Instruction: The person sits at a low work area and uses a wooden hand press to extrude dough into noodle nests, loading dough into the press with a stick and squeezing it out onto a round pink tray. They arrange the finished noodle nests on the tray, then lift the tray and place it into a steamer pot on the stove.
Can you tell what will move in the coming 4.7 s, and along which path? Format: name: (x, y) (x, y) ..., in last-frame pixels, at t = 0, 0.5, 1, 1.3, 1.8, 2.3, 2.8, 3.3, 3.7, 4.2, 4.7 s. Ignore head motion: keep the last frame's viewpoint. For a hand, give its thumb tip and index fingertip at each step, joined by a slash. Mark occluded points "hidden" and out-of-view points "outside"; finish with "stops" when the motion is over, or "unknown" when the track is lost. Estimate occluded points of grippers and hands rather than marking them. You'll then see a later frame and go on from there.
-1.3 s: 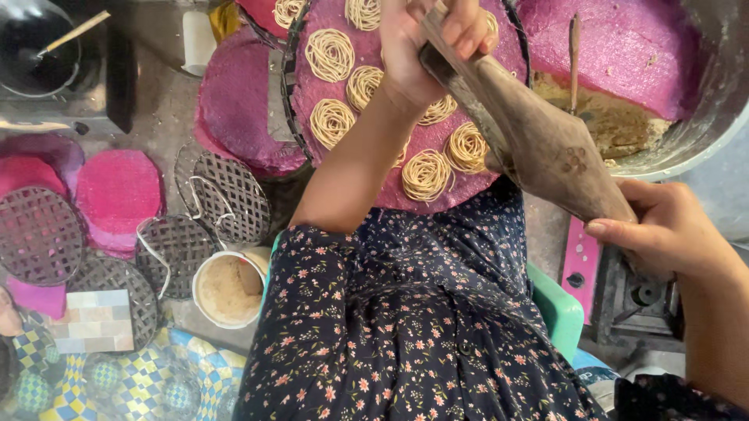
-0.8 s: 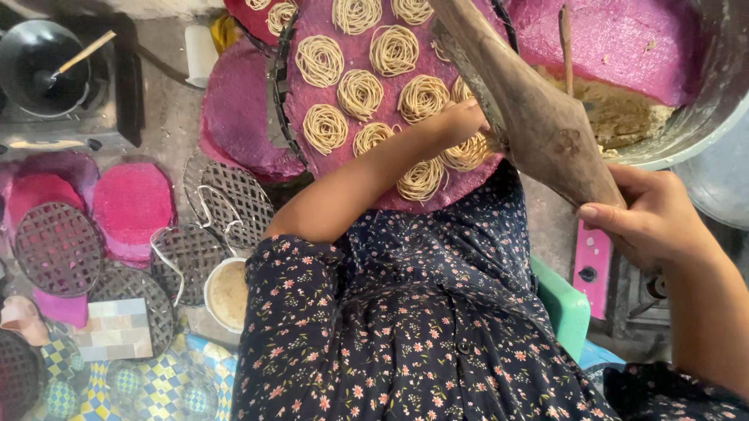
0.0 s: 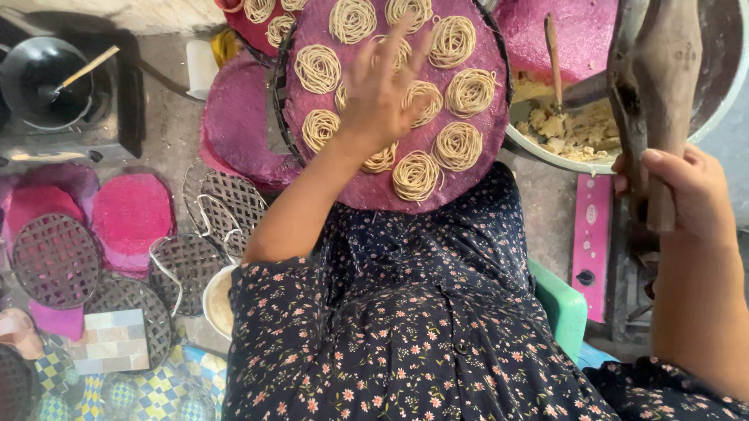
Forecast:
wooden hand press: (661, 76) (629, 72) (616, 80) (622, 79) stops
round pink tray of noodle nests: (396, 94) (396, 94) (396, 94) (396, 94) (389, 83) (383, 82) (378, 81) (390, 72) (438, 0) (379, 46) (135, 17)
black scalloped plastic pot: hidden hidden hidden hidden hidden hidden hidden hidden (321, 170) (321, 170) (405, 100)
left hand: (434, 95)/(424, 36) (269, 99)/(256, 82) (299, 94)/(291, 88) (305, 63)/(299, 68) (308, 62)/(299, 66) (302, 43)/(290, 42) (291, 37)/(271, 34) (293, 74)/(299, 66) outside (225, 50)/(253, 35) (51, 157)/(51, 104)
right hand: (653, 157)/(633, 161) (630, 113)/(627, 116) (617, 133)/(657, 104) (639, 135)/(681, 112) (654, 153)/(688, 134) (657, 168)/(687, 150) (640, 172)/(657, 163) (525, 119)/(526, 102) (621, 43)/(614, 25) outside (446, 166)/(459, 148)

